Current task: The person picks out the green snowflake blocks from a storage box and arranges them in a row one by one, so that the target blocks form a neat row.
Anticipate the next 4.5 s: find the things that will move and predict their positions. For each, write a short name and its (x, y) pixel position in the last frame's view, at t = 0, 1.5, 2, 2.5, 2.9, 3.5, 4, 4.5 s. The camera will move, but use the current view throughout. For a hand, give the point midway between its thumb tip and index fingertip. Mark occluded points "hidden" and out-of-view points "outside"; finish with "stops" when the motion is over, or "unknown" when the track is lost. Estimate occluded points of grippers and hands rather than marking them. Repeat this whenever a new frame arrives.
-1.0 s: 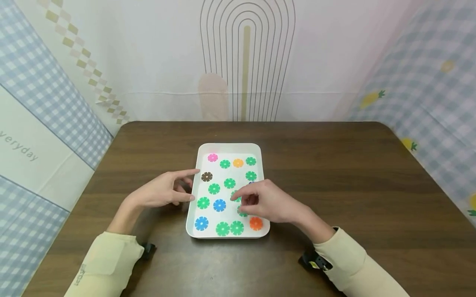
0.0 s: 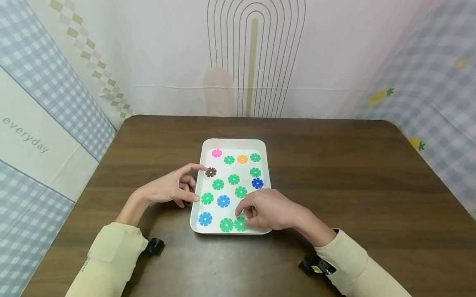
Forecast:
green snowflake block: (240, 224) (238, 223) (239, 224) (239, 206) (255, 180) (272, 167) (273, 173) (271, 175)
right hand: (244, 221) (239, 225) (240, 225) (241, 207) (257, 180) (273, 167) (275, 172) (273, 175)

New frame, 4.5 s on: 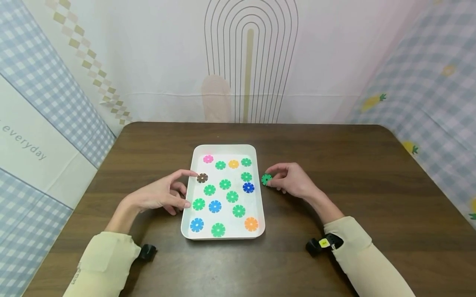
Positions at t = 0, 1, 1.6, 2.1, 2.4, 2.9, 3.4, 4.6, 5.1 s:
right hand: (269, 179) (269, 180) (268, 179) (266, 176) (246, 187) (222, 218) (218, 226) (216, 230) (217, 221)

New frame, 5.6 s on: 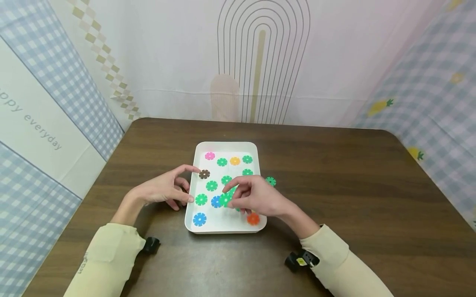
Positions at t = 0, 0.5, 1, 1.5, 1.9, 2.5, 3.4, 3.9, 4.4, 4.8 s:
green snowflake block: (225, 200) (249, 181) (273, 175) (280, 174) (281, 177) (284, 180) stops
right hand: (227, 201) (252, 181) (275, 175) (284, 175) (285, 177) (288, 180) (291, 181) (287, 178) (260, 190) (249, 197)

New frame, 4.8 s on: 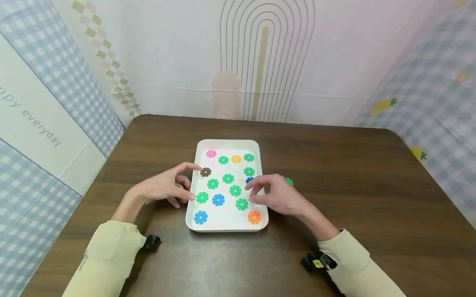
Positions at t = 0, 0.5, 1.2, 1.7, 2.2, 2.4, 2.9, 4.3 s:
green snowflake block: (242, 204) (242, 204) (242, 204) (245, 201) (246, 201) (246, 201) (246, 200) (249, 190)

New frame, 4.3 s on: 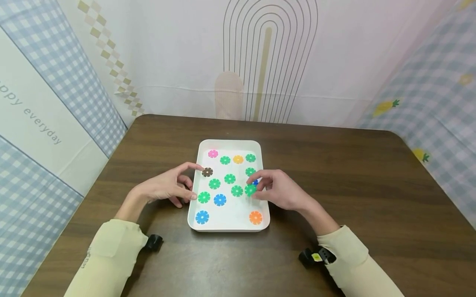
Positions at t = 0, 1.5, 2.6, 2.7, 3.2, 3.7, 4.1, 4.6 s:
green snowflake block: (251, 190) (302, 180) (303, 184) stops
right hand: (252, 191) (303, 180) (306, 183) (306, 184) (305, 184) (286, 179) (251, 183) (240, 189)

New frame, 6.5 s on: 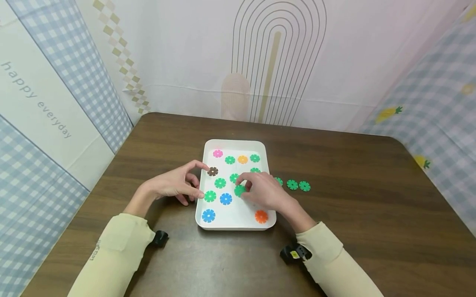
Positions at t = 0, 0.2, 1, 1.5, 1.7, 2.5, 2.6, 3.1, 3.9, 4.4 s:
green snowflake block: (240, 191) (240, 191) (242, 184) (245, 183) (247, 183) (276, 185) (277, 185) (288, 184) (306, 180) (313, 181)
right hand: (241, 191) (241, 192) (243, 185) (247, 184) (250, 184) (277, 186) (280, 186) (292, 185) (309, 181) (316, 182)

